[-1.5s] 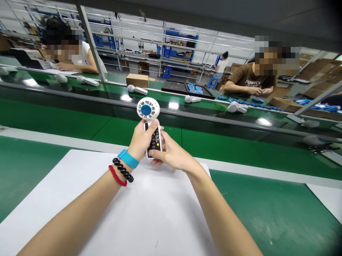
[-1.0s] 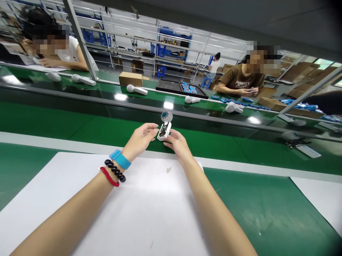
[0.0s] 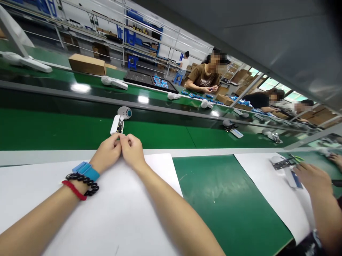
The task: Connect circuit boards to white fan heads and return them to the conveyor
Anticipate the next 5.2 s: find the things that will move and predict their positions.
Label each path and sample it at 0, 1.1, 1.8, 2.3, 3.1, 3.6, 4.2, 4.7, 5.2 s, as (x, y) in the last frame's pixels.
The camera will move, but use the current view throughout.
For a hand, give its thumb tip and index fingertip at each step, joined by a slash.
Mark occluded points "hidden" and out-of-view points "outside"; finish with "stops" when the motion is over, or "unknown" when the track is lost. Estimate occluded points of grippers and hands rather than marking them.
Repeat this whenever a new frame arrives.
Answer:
left hand: (123, 143)/(125, 141) (123, 142)/(125, 129) (124, 142)/(126, 130) (124, 142)/(126, 130) (124, 137)/(122, 126) (125, 135)/(123, 126) (125, 134)/(129, 130) (125, 132)/(123, 128) (125, 132)/(125, 129)
right hand: (121, 136)/(125, 147) (122, 137)/(124, 130) (122, 137)/(125, 128) (122, 137)/(127, 126) (123, 133)/(120, 129) (125, 132)/(120, 129) (125, 133)/(126, 126) (122, 133)/(120, 129) (125, 132)/(123, 127)

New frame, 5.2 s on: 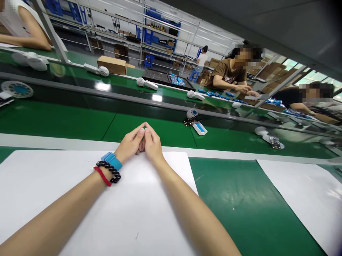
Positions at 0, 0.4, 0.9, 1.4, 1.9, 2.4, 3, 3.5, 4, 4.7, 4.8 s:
right hand: (146, 127)/(143, 123) (145, 127)/(140, 123) (145, 127)/(141, 122) (146, 127)/(144, 122) (145, 127)/(138, 125) (144, 128)/(144, 122) (141, 129)/(135, 140) (142, 129)/(142, 124) (138, 130)/(139, 129) (141, 129)/(139, 126) (142, 129)/(135, 135)

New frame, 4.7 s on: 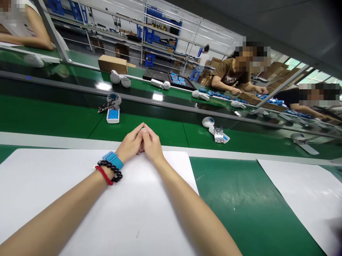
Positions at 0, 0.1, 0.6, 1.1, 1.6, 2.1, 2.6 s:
right hand: (142, 128)/(140, 126) (143, 128)/(136, 134) (142, 128)/(141, 126) (142, 129)/(141, 127) (142, 129)/(140, 128) (141, 129)/(140, 128) (144, 131)/(140, 133)

